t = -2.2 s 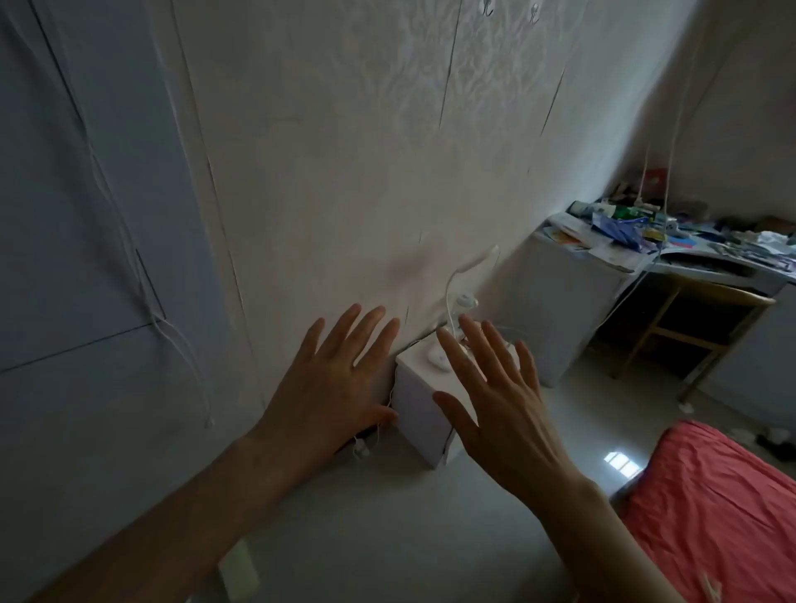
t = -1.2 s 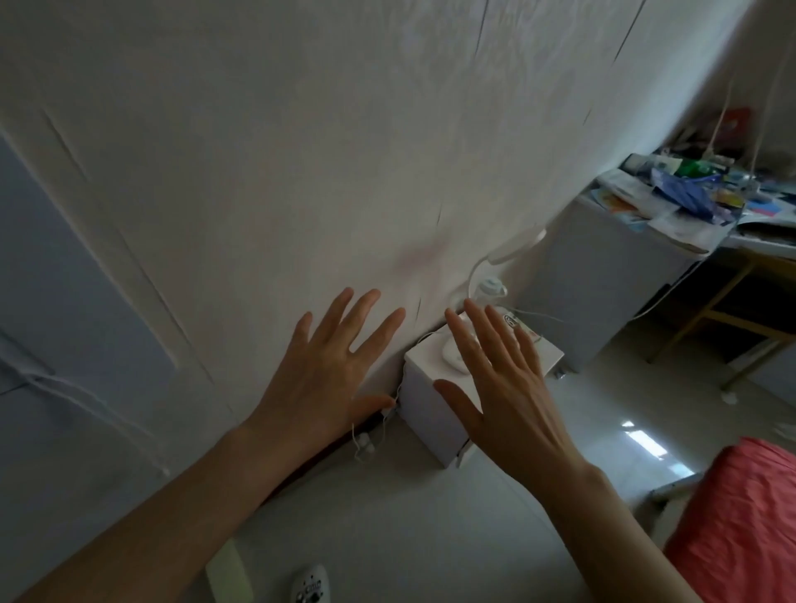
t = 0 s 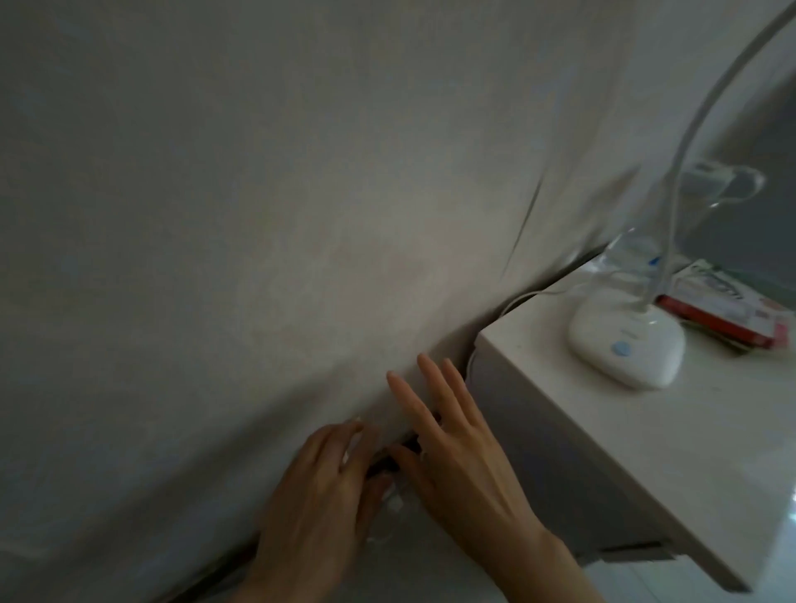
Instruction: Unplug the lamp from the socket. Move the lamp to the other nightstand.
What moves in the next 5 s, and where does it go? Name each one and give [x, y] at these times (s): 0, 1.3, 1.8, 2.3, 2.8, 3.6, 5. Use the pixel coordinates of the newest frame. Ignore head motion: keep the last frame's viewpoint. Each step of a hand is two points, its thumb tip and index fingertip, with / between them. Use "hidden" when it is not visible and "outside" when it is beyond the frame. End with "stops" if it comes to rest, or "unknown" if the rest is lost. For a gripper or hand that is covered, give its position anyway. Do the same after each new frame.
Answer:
white two-pin plug with cord: hidden [336, 451] [355, 470] [435, 410] [433, 331] [576, 147] [696, 132]
left hand: [385, 480]/[375, 435] [345, 442]/[351, 458] [358, 461]/[374, 480] [442, 411]/[452, 414] [435, 333]/[448, 336] [573, 141]/[588, 152] [720, 134]/[716, 145]
right hand: [393, 454]/[395, 372] [340, 462]/[347, 467] [360, 478]/[369, 493] [432, 444]/[431, 420] [422, 376]/[427, 334] [610, 214]/[595, 204] [662, 248]/[652, 253]

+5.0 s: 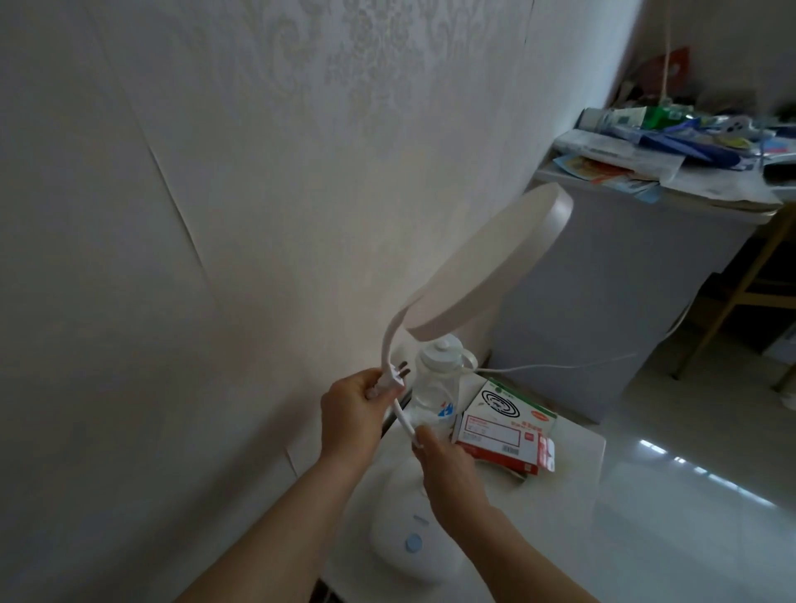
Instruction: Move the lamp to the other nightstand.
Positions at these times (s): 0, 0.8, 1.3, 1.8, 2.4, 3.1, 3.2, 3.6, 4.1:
white gooseneck desk lamp: [417, 522] outside outside hidden hidden hidden hidden hidden hidden
white two-pin plug with cord: [387, 380] [243, 401] outside hidden hidden hidden hidden hidden hidden
left hand: [404, 377]/[402, 389] [269, 394]/[256, 400] outside unknown
right hand: [413, 446]/[410, 448] [311, 544]/[298, 516] outside unknown

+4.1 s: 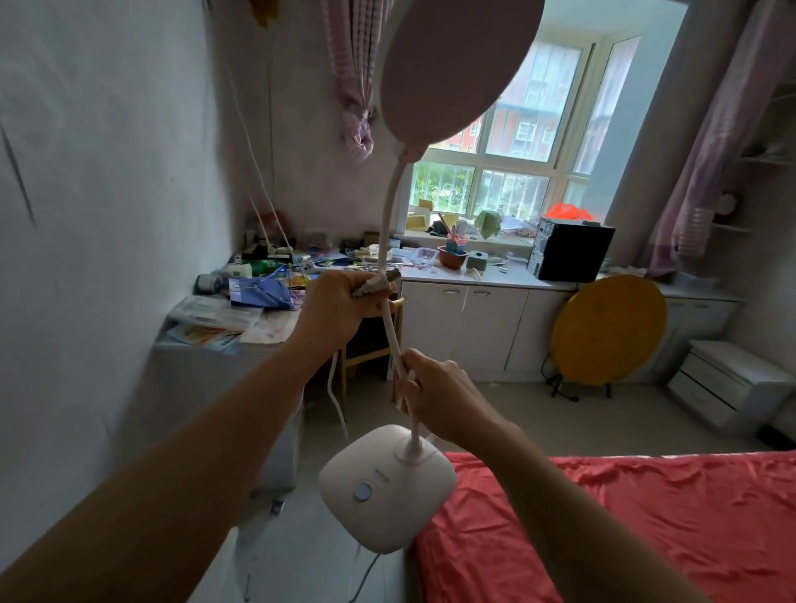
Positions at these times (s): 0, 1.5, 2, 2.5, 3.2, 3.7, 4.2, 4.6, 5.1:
white gooseneck desk lamp: [387, 485] [416, 277] [426, 254] [461, 254] [538, 251] [578, 247] [629, 258] [672, 263] [706, 265]
white two-pin plug with cord: [376, 282] [422, 204] [446, 198] [488, 207] [571, 209] [616, 208] [669, 219] [711, 224] [744, 230]
left hand: [386, 294]/[388, 290] [426, 206]/[429, 207] [447, 205]/[449, 200] [487, 209]/[488, 210] [570, 212]/[574, 209] [615, 209]/[617, 209] [668, 221]/[669, 221] [710, 225]/[710, 226] [743, 232]/[744, 234]
right hand: [400, 374]/[399, 374] [428, 245]/[427, 244] [444, 232]/[444, 231] [480, 235]/[480, 235] [560, 235]/[559, 233] [604, 232]/[603, 235] [658, 244]/[656, 245] [701, 251]/[699, 251] [734, 254]/[733, 255]

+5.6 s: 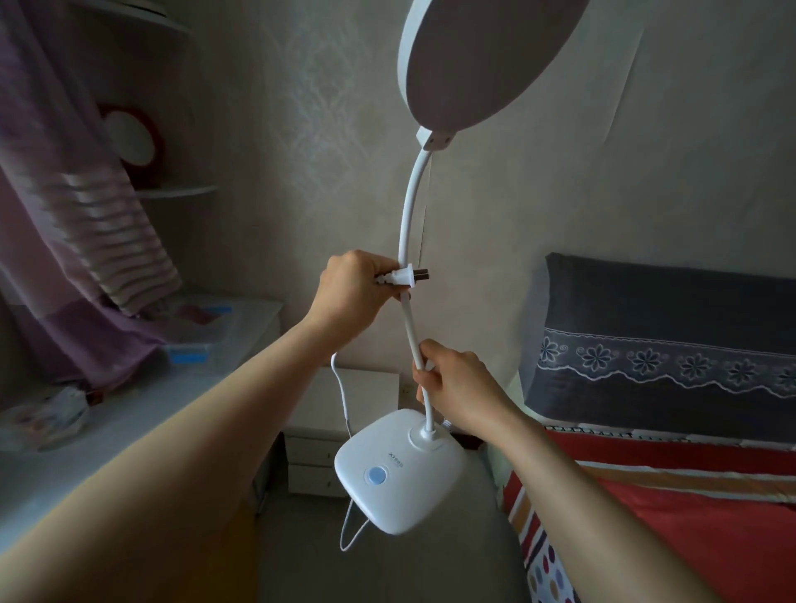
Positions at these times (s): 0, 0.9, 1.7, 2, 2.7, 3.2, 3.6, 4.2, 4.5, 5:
white gooseneck desk lamp: [399, 469] [444, 353] [375, 342] [365, 355] [362, 390] [371, 396] [377, 401] [377, 402] [371, 404] [358, 407]
white two-pin plug with cord: [402, 276] [427, 241] [352, 260] [340, 280] [340, 333] [352, 347] [358, 358] [342, 375] [335, 383] [329, 368]
left hand: [397, 285]/[406, 288] [427, 246]/[431, 245] [353, 262]/[355, 261] [340, 282]/[343, 279] [344, 335]/[341, 336] [356, 350]/[358, 350] [361, 359]/[363, 358] [351, 404]/[348, 407] [329, 386]/[326, 385] [322, 371]/[323, 370]
right hand: [421, 369]/[421, 372] [449, 291]/[448, 294] [370, 294]/[374, 295] [359, 310]/[359, 312] [357, 358]/[357, 359] [366, 361]/[366, 364] [369, 367]/[367, 368] [369, 368]/[370, 370] [365, 371]/[364, 372] [354, 376]/[354, 377]

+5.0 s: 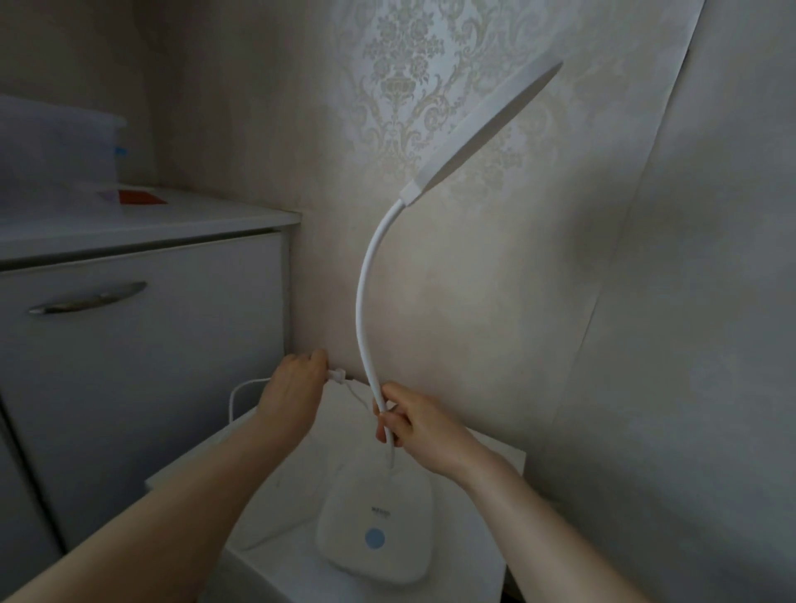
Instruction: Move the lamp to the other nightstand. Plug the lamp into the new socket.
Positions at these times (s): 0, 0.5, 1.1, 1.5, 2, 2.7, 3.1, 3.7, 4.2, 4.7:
white two-pin plug with cord: [336, 375] [346, 370] [395, 340] [386, 345] [474, 337] [632, 404] [682, 461] [571, 410] [626, 453] [550, 526]
left hand: [313, 377]/[319, 374] [343, 369]/[340, 368] [381, 352]/[393, 330] [366, 360]/[374, 341] [425, 382]/[428, 336] [658, 503]/[663, 502] [631, 589]/[619, 572] [444, 428]/[443, 425] [582, 514]/[582, 507] outside
right hand: [383, 415]/[380, 419] [381, 428]/[365, 424] [383, 342]/[385, 343] [375, 347]/[387, 345] [455, 344]/[482, 340] [627, 414]/[636, 435] [681, 464]/[675, 458] [574, 415]/[567, 414] [625, 454]/[615, 464] [549, 528]/[546, 537]

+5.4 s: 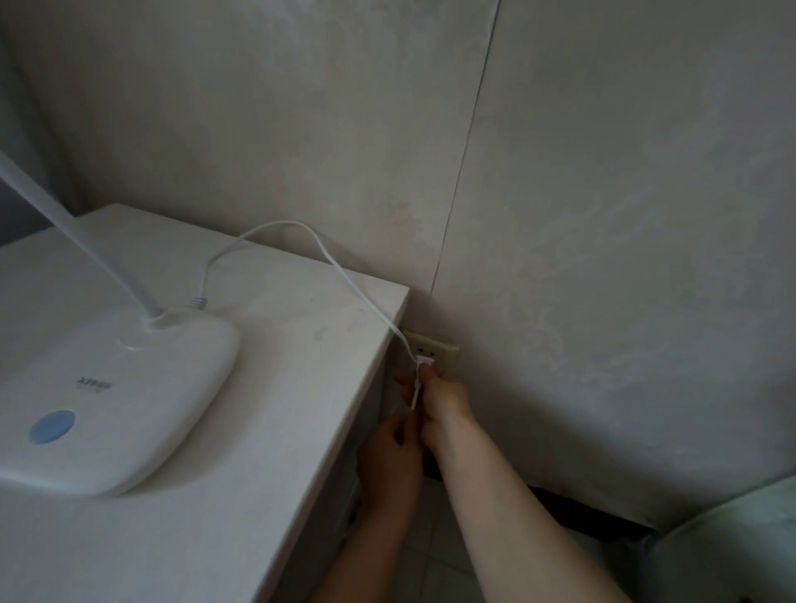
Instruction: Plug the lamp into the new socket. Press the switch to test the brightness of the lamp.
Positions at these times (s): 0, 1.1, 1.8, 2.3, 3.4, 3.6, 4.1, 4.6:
white gooseneck desk lamp: [99, 398] [99, 398] [99, 398] [99, 398] [99, 398] [102, 395] [92, 378] [85, 375]
left hand: [411, 412]/[417, 448] [425, 358]/[424, 397] [421, 366]/[426, 395] [475, 445]/[461, 377] outside outside outside/[8, 412] outside
right hand: [422, 369]/[408, 375] [415, 356]/[407, 362] [413, 355]/[409, 357] [453, 371]/[451, 362] [90, 374]/[108, 297] [103, 448]/[89, 353] [13, 477]/outside outside

